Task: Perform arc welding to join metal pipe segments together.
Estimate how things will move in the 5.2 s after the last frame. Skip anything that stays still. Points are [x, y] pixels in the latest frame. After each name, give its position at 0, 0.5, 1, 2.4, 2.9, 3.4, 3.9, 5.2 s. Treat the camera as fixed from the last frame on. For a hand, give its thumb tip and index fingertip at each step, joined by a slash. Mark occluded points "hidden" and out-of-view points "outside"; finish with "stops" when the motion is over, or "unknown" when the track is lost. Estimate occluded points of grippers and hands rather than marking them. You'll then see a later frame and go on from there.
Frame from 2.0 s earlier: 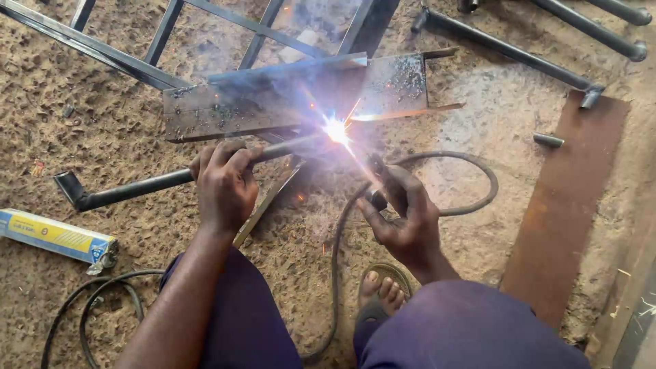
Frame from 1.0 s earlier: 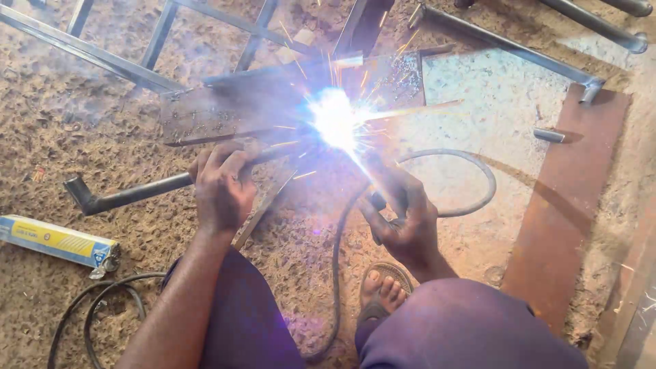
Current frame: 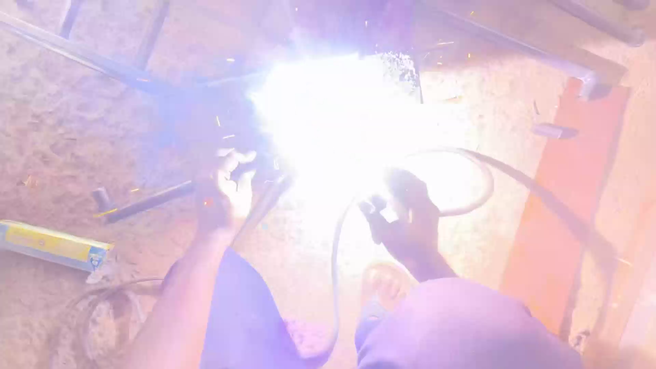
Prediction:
steel pipe with short angled end pieces: [210, 181] [221, 181] [231, 178] [251, 171] [249, 169] [249, 171] [250, 172] [253, 167]
welding electrode holder with rod and cable: [390, 190] [391, 190] [395, 191] [408, 187] [379, 170] [379, 170] [385, 170] [399, 173]
left hand: [249, 170]/[251, 158] [254, 171]/[255, 162] [257, 168]/[257, 166] [261, 178]/[261, 160] [261, 175]/[260, 158] [258, 175]/[259, 156] [261, 176]/[258, 157] [265, 172]/[263, 157]
right hand: [366, 205]/[389, 175] [363, 204]/[390, 171] [369, 205]/[400, 174] [390, 201]/[421, 172] [350, 191]/[380, 156] [354, 188]/[382, 157] [360, 190]/[390, 156] [373, 189]/[407, 157]

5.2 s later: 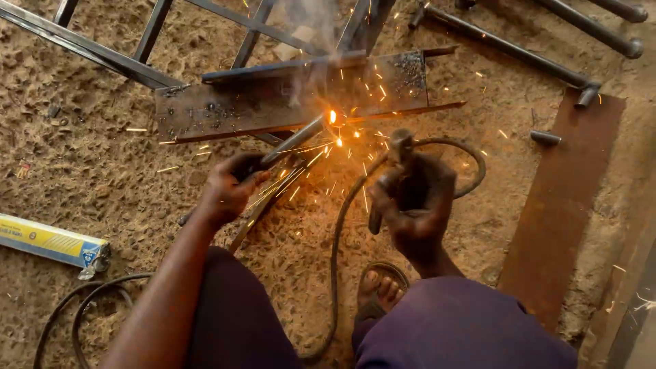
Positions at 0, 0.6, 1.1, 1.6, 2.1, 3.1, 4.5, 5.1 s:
steel pipe with short angled end pieces: [254, 169] [284, 173] [296, 172] [299, 174] [301, 176] [303, 174] [256, 126] [187, 168]
welding electrode holder with rod and cable: [400, 176] [414, 179] [373, 139] [370, 134] [370, 148] [385, 155] [453, 180] [462, 168]
left hand: [265, 174]/[264, 159] [287, 170]/[288, 166] [293, 169]/[292, 168] [294, 170]/[294, 170] [299, 168]/[298, 171] [302, 167]/[302, 173] [246, 123]/[251, 135] [142, 170]/[155, 159]
right hand: [374, 191]/[408, 161] [389, 191]/[426, 161] [351, 157]/[379, 123] [346, 151]/[374, 117] [346, 157]/[354, 138] [357, 158]/[370, 133] [421, 186]/[475, 159] [436, 173]/[484, 155]

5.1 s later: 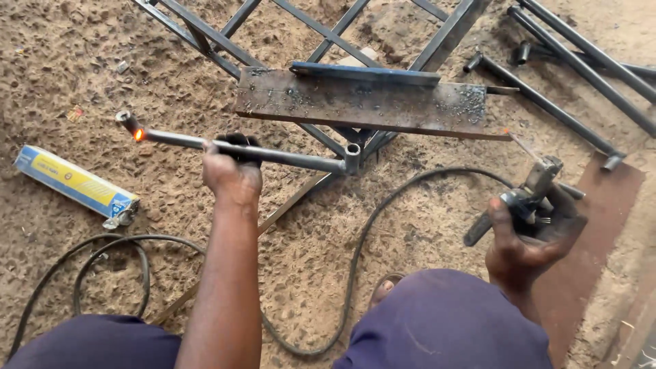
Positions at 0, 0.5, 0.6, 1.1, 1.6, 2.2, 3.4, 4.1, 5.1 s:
steel pipe with short angled end pieces: [241, 152] [245, 138] [246, 127] [516, 39] [612, 121] stops
welding electrode holder with rod and cable: [523, 200] [545, 219] [549, 230] [547, 315] [528, 302] [498, 258] outside outside outside
straight steel pipe with mitred ends: hidden hidden hidden hidden hidden hidden [364, 203] [404, 211] [414, 143]
left hand: [205, 143]/[220, 135] [208, 129]/[230, 121] [220, 113]/[246, 106] outside/[538, 18] unknown
right hand: [497, 200]/[546, 191] [519, 215]/[565, 211] [523, 229]/[568, 224] [524, 315]/[560, 312] [517, 299]/[533, 293] [490, 247]/[500, 258] outside outside outside

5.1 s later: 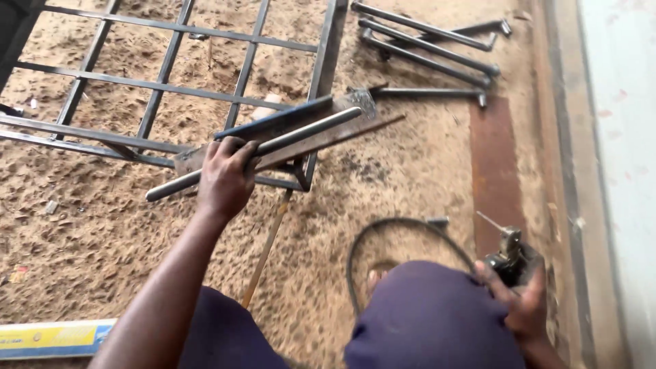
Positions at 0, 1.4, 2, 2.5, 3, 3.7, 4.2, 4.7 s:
welding electrode holder with rod and cable: [507, 261] [515, 218] [528, 226] [541, 234] [538, 233] [537, 246] [544, 245] [557, 243]
straight steel pipe with mitred ends: [254, 153] [272, 154] [271, 141] [242, 160] [238, 159] [218, 167] [221, 161] [221, 161]
short steel pipe stub: [438, 221] [438, 221] [438, 221] [438, 221] [438, 221] [438, 221] [438, 221] [414, 190]
left hand: [255, 159]/[253, 145] [256, 154]/[256, 137] [257, 142]/[260, 133] [254, 152]/[256, 137] [254, 147]/[253, 139] [257, 151]/[253, 148] [428, 223]/[428, 215] [416, 197]/[413, 188]
right hand: [482, 267]/[508, 249] [475, 220]/[478, 200] [505, 208]/[506, 191] [521, 237]/[524, 228] [513, 237]/[523, 232] [514, 249]/[522, 243] [522, 242]/[531, 239] [535, 247]/[537, 242]

